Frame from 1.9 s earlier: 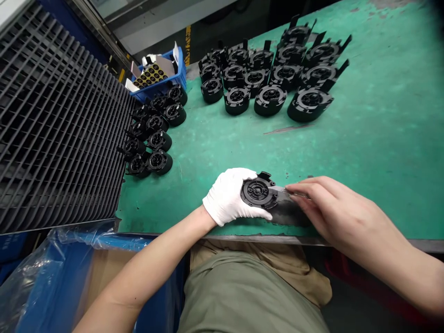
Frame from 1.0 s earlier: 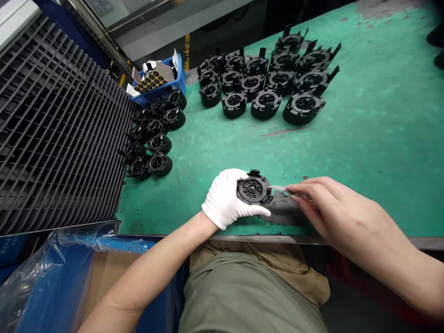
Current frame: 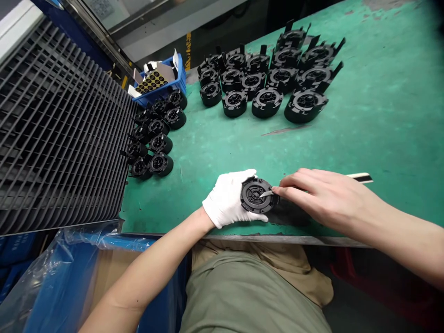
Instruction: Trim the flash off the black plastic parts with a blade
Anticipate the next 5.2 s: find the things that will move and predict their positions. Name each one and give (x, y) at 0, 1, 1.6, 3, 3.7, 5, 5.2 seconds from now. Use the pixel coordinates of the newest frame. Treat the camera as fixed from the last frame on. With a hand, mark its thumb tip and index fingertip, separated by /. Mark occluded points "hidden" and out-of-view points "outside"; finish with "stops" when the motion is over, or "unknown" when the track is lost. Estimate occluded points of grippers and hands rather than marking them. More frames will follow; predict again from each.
black round plastic part: (257, 196) (256, 194) (255, 194) (255, 196) (254, 194) (286, 201) (286, 200)
slim metal utility knife: (291, 189) (291, 185) (290, 180) (286, 183) (274, 181) (324, 207) (325, 202)
left hand: (268, 228)/(256, 174) (268, 224)/(256, 174) (271, 222)/(258, 175) (270, 224)/(257, 173) (272, 222)/(262, 179) (298, 228)/(306, 187) (301, 231)/(305, 184)
right hand: (292, 192)/(271, 192) (287, 186)/(274, 192) (288, 182)/(271, 189) (282, 184)/(269, 184) (260, 187)/(272, 192) (302, 197)/(295, 207) (310, 193)/(307, 202)

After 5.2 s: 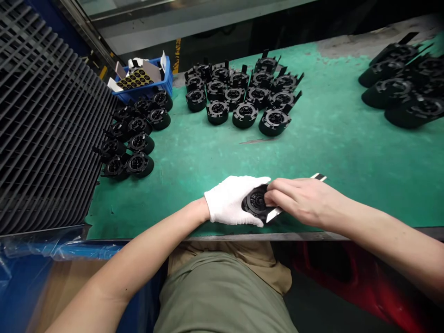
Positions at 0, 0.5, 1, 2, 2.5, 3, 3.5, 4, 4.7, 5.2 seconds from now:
black round plastic part: (258, 202) (259, 203) (261, 202) (303, 122) stops
black round plastic part: hidden hidden hidden (247, 187) (256, 203) (232, 195) (235, 205) (240, 207) stops
slim metal utility knife: (286, 203) (300, 229) (301, 217) (298, 205) (294, 201) (284, 207) (269, 204) (265, 210) (260, 211) (260, 208)
left hand: (267, 229)/(273, 188) (262, 228)/(274, 184) (262, 227)/(274, 182) (251, 215)/(247, 165) (261, 244)/(252, 174) (230, 225)/(231, 170) (237, 225)/(240, 178) (248, 236)/(246, 196) (247, 236)/(244, 190) (246, 234)/(244, 193)
right hand: (275, 196)/(273, 204) (293, 211)/(270, 209) (292, 205)/(274, 202) (295, 206)/(285, 200) (290, 207)/(285, 197) (284, 204)/(275, 203) (264, 207)/(263, 204) (266, 219)/(261, 213) (262, 225)/(262, 228) (263, 219)/(261, 216)

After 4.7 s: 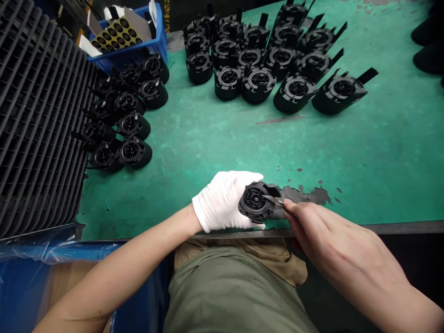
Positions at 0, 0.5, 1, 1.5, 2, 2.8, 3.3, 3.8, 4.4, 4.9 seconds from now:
slim metal utility knife: (284, 204) (287, 203) (295, 190) (281, 188) (280, 187) (279, 187) (280, 185) (279, 185) (280, 190) (281, 194)
left hand: (269, 232)/(262, 180) (266, 230)/(261, 184) (263, 224)/(271, 169) (263, 231)/(269, 166) stops
right hand: (291, 223)/(287, 223) (293, 215)/(289, 212) (298, 193)/(285, 187) (290, 184)/(282, 192) (286, 184)/(283, 192) (281, 186)/(281, 191) (286, 182)/(283, 193) (284, 180)/(288, 194) (292, 187)/(288, 200) (295, 193)/(292, 206)

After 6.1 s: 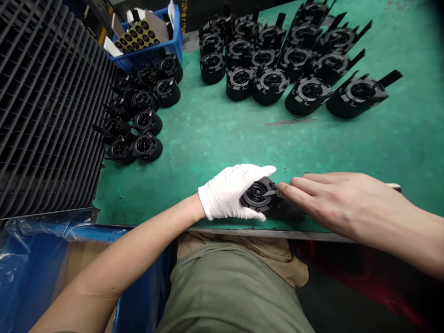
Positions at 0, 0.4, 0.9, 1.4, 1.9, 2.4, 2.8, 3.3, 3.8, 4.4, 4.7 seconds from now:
slim metal utility knife: (284, 191) (285, 189) (286, 187) (287, 191) (290, 192) (287, 192) (286, 189) (286, 187) (287, 188) (286, 186) (294, 186)
left hand: (264, 226)/(273, 169) (263, 228)/(271, 169) (264, 228)/(271, 169) (264, 228)/(272, 169) (265, 229)/(267, 169) stops
right hand: (306, 189)/(289, 200) (290, 186)/(292, 198) (290, 186)/(291, 198) (290, 186)/(292, 199) (294, 190)/(286, 189) (290, 189)/(284, 192) (290, 189)/(289, 197) (291, 185)/(287, 195) (286, 185)/(289, 196) (286, 183)/(290, 197) (297, 181)/(296, 193)

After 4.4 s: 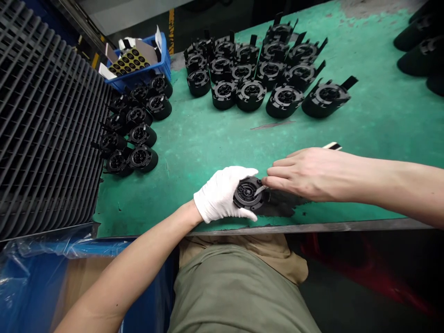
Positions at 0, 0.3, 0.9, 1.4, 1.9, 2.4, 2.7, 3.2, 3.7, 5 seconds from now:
black round plastic part: (249, 193) (250, 193) (251, 193) (254, 192) (258, 191) (258, 184) (249, 184) (249, 183) (246, 181) (243, 195)
slim metal utility knife: (275, 183) (281, 183) (278, 187) (280, 196) (285, 195) (285, 198) (274, 190) (269, 192) (266, 192) (262, 197)
left hand: (256, 227)/(255, 174) (260, 226)/(257, 172) (258, 221)/(259, 168) (270, 219)/(245, 179) (262, 222)/(266, 170) (262, 211)/(257, 164) (260, 208)/(245, 164) (259, 200)/(247, 162) (261, 203)/(240, 166) (251, 224)/(249, 175)
right hand: (274, 181)/(279, 193) (283, 178)/(285, 189) (281, 184)/(282, 194) (282, 200)/(269, 187) (288, 200)/(277, 188) (289, 207)/(279, 194) (279, 198)/(270, 187) (291, 203)/(269, 189) (273, 199)/(267, 190) (269, 206)/(260, 194)

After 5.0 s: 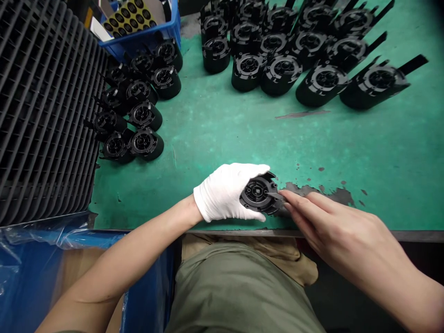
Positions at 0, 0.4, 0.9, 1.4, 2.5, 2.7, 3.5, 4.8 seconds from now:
slim metal utility knife: (284, 198) (290, 196) (289, 194) (287, 190) (286, 189) (286, 193) (288, 190) (286, 188)
right hand: (294, 209)/(281, 193) (296, 207)/(285, 191) (300, 203)/(286, 190) (309, 193)/(284, 188) (315, 186)/(282, 183) (319, 201)/(285, 190) (301, 194)/(287, 190) (312, 187)/(278, 189)

